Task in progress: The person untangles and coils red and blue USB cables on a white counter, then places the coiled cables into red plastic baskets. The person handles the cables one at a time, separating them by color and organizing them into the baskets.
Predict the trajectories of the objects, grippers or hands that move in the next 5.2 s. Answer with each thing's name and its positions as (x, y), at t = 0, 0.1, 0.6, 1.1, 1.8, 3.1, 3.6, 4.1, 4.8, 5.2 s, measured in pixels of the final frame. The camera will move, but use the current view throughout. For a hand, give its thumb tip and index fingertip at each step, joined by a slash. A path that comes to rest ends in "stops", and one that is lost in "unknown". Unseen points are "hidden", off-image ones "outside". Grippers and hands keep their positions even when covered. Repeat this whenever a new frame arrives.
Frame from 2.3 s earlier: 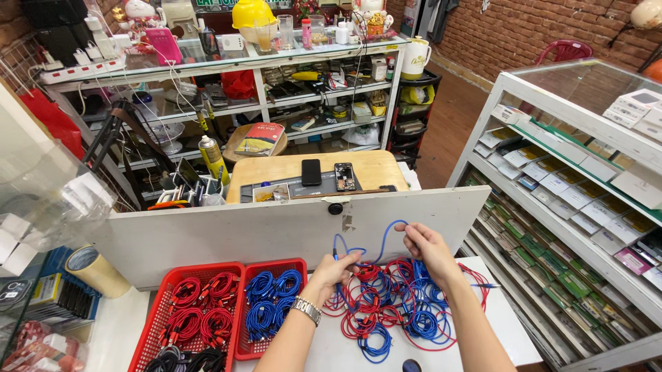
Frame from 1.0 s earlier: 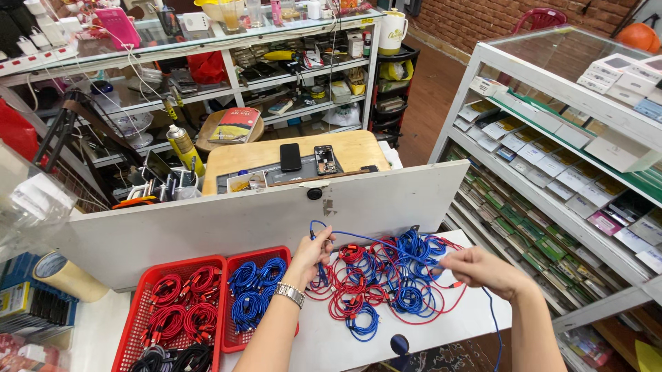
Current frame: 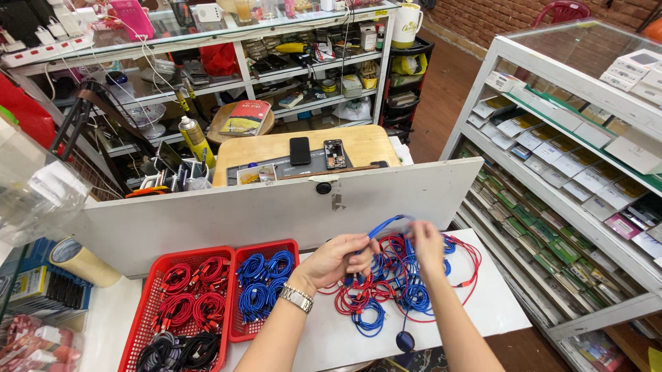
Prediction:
blue USB cable: (381, 227) (371, 241) (382, 234) (358, 240) (367, 236) (363, 230) (379, 214) (368, 241) (366, 251) (374, 257)
left hand: (365, 238)/(373, 254) (367, 224)/(378, 237) (372, 236)/(381, 259) (364, 239)/(366, 251) (369, 230)/(365, 249) (368, 229)/(365, 241) (388, 202)/(393, 214) (371, 228)/(368, 249) (373, 236)/(374, 251) (385, 239)/(387, 251)
right hand: (414, 220)/(408, 223) (369, 254)/(364, 264) (419, 207)/(413, 212) (386, 259)/(382, 268) (392, 245)/(389, 255) (426, 237)/(417, 245) (368, 267)/(357, 274) (425, 227)/(417, 227) (380, 243)/(384, 245) (386, 247)/(378, 244)

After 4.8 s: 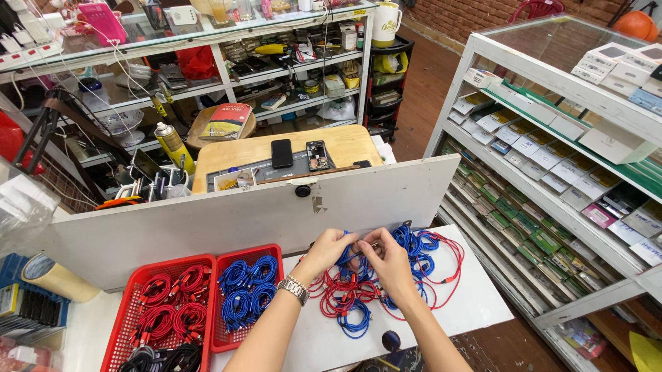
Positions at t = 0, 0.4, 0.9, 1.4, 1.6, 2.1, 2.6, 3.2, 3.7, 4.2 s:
blue USB cable: (348, 251) (356, 257) (369, 252) (367, 253) (370, 251) (366, 250) (338, 244) (255, 262) (233, 298) (238, 287)
left hand: (355, 236)/(356, 251) (366, 238)/(368, 251) (359, 246)/(360, 239) (363, 248)/(368, 242) (369, 247)/(374, 240) (370, 239)/(362, 239) (327, 247)/(327, 235) (248, 266)/(247, 258) (225, 304)/(220, 302) (244, 291)/(239, 288)
right hand: (361, 243)/(365, 245) (367, 246)/(360, 244) (371, 253)/(376, 242) (370, 253)/(373, 245) (375, 250)/(377, 240) (375, 246)/(366, 239) (351, 239)/(346, 225) (274, 249)/(266, 244) (249, 287)/(246, 281) (250, 281)/(250, 271)

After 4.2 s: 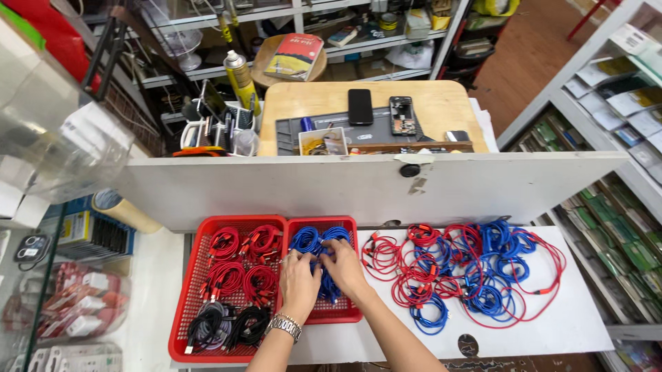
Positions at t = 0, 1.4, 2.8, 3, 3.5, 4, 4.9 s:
blue USB cable: (316, 263) (306, 280) stops
blue USB cable: hidden (561, 221) (547, 164) (587, 148) (615, 243) (485, 261) (473, 250)
left hand: (318, 267)/(313, 262) (564, 260)/(555, 237) (422, 200)/(432, 202) (434, 194)/(438, 194) (468, 217)/(469, 220) (481, 251)/(478, 265) (473, 251)/(472, 256)
right hand: (324, 257)/(324, 245) (621, 173)/(616, 163) outside/(635, 198) (654, 217)/(625, 215) outside (508, 269)/(498, 261) (496, 272)/(483, 273)

